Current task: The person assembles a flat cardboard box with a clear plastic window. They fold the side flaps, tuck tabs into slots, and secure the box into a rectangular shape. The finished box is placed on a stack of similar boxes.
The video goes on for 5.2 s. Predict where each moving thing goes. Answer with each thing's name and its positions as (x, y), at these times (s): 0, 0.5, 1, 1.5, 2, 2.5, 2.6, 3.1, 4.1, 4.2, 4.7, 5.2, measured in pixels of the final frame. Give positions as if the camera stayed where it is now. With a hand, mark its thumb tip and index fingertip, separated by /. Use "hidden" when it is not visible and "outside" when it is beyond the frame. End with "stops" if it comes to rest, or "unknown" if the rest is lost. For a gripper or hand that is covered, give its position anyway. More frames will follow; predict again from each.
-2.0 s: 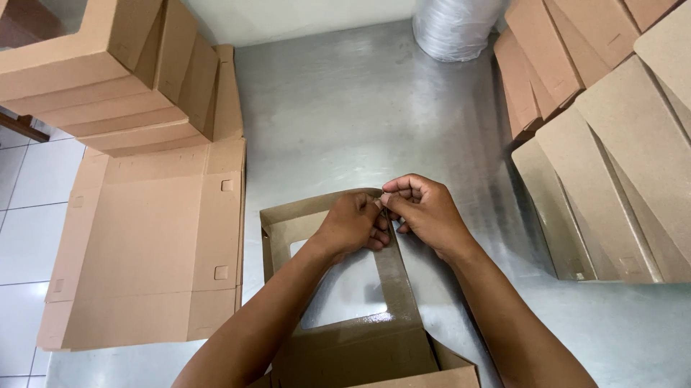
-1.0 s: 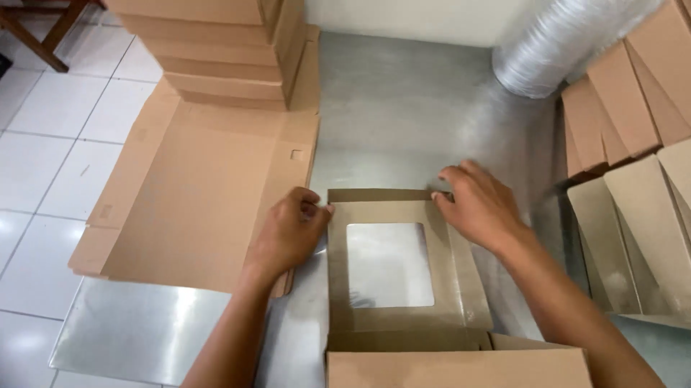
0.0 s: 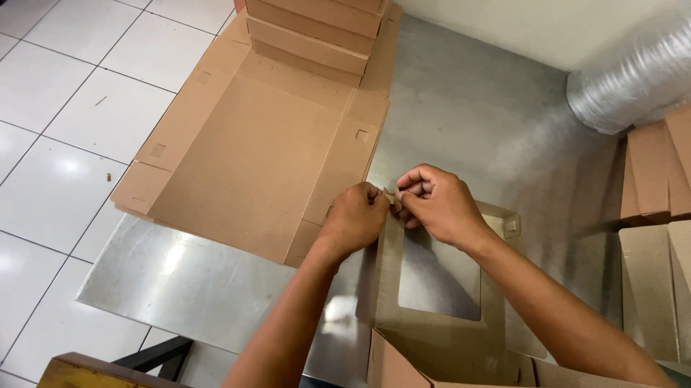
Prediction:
left hand: (381, 198)/(381, 204) (383, 195)/(380, 204) (387, 198)/(385, 207) (390, 197)/(389, 208) (393, 195)/(391, 205) (402, 193)/(403, 198) (401, 195)/(401, 200) (397, 197)/(384, 209) (375, 208)/(369, 209) (373, 207)/(367, 206) (384, 204)/(370, 206) (390, 203)/(379, 207)
right hand: (400, 198)/(399, 189) (400, 197)/(398, 188) (403, 196)/(401, 186) (404, 198)/(400, 188) (407, 203)/(405, 187) (409, 201)/(417, 182) (411, 204)/(418, 181) (415, 216)/(408, 215) (542, 208)/(536, 202) (540, 225)/(533, 228) (508, 234)/(521, 250) (520, 229)/(528, 252)

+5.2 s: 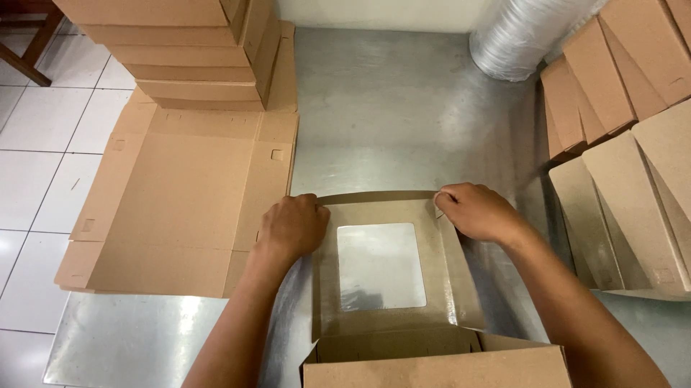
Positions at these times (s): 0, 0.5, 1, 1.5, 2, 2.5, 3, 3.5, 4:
brown cardboard box with clear window: (394, 302) (397, 295) (414, 202) (417, 228) (419, 234) (414, 252) (402, 152) stops
left hand: (317, 211)/(314, 216) (321, 217)/(313, 220) (303, 186)/(289, 196) (316, 211)/(325, 179) (329, 225)/(328, 171) (326, 340)/(318, 274) (346, 213)/(341, 159) (346, 210)/(337, 160) (340, 220)/(345, 173)
right hand: (444, 200)/(456, 220) (445, 197)/(462, 216) (545, 84)/(547, 90) (485, 193)/(472, 154) (478, 231)/(480, 166) (516, 324)/(528, 250) (458, 205)/(465, 161) (451, 203)/(459, 163) (445, 209)/(450, 165)

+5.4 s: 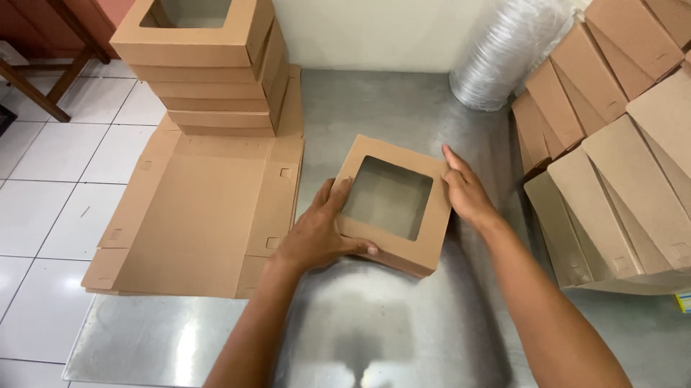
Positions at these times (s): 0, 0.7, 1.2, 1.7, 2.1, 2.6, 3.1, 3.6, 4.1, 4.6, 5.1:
brown cardboard box with clear window: (391, 205) (393, 201) (397, 196) (414, 199) (415, 198) (400, 191) (408, 200) (408, 198) (384, 187) (396, 180) (397, 178)
left hand: (380, 257)/(348, 178) (388, 252)/(345, 179) (420, 283)/(387, 238) (404, 249)/(361, 171) (406, 246)/(358, 172) (417, 250)/(355, 197) (396, 262)/(358, 175) (399, 252)/(352, 177) (431, 273)/(383, 223) (388, 225)/(358, 167) (393, 223)/(355, 171)
right hand: (445, 173)/(443, 144) (431, 264)/(443, 228) (463, 182)/(478, 157) (458, 163)/(463, 133) (460, 212)/(469, 184) (465, 217)/(474, 194) (450, 160)/(448, 131) (463, 246)/(463, 218) (449, 172)/(458, 149) (444, 150)/(450, 124) (448, 229)/(454, 200)

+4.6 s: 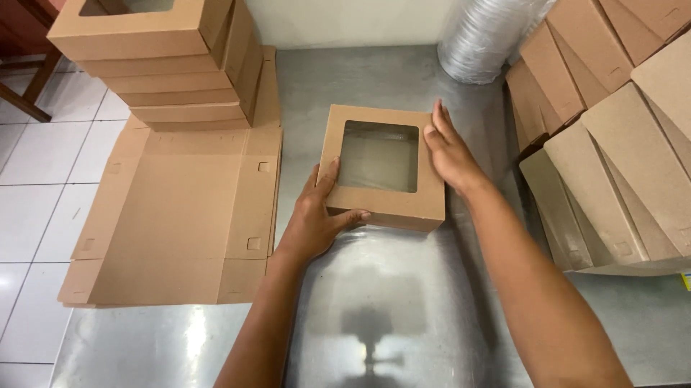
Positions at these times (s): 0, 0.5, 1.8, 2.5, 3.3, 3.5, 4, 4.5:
brown cardboard box with clear window: (381, 167) (380, 167) (395, 176) (405, 64) (387, 56) stops
stack of assembled brown window boxes: (164, 63) (164, 63) (164, 63) (164, 63) (164, 63) (160, 55) (187, 34) (402, 5)
left hand: (373, 218)/(338, 157) (377, 217)/(334, 162) (365, 204)/(337, 151) (248, 179)/(229, 148) (74, 63)/(91, 68) (87, 57)/(113, 62) (128, 45)/(154, 34) (342, 6)/(325, 20)
right hand: (431, 131)/(437, 102) (435, 220)/(442, 187) (425, 262)/(435, 206) (366, 112)/(394, 80) (241, 72)/(265, 44) (228, 50)/(245, 53) (283, 27)/(274, 27) outside

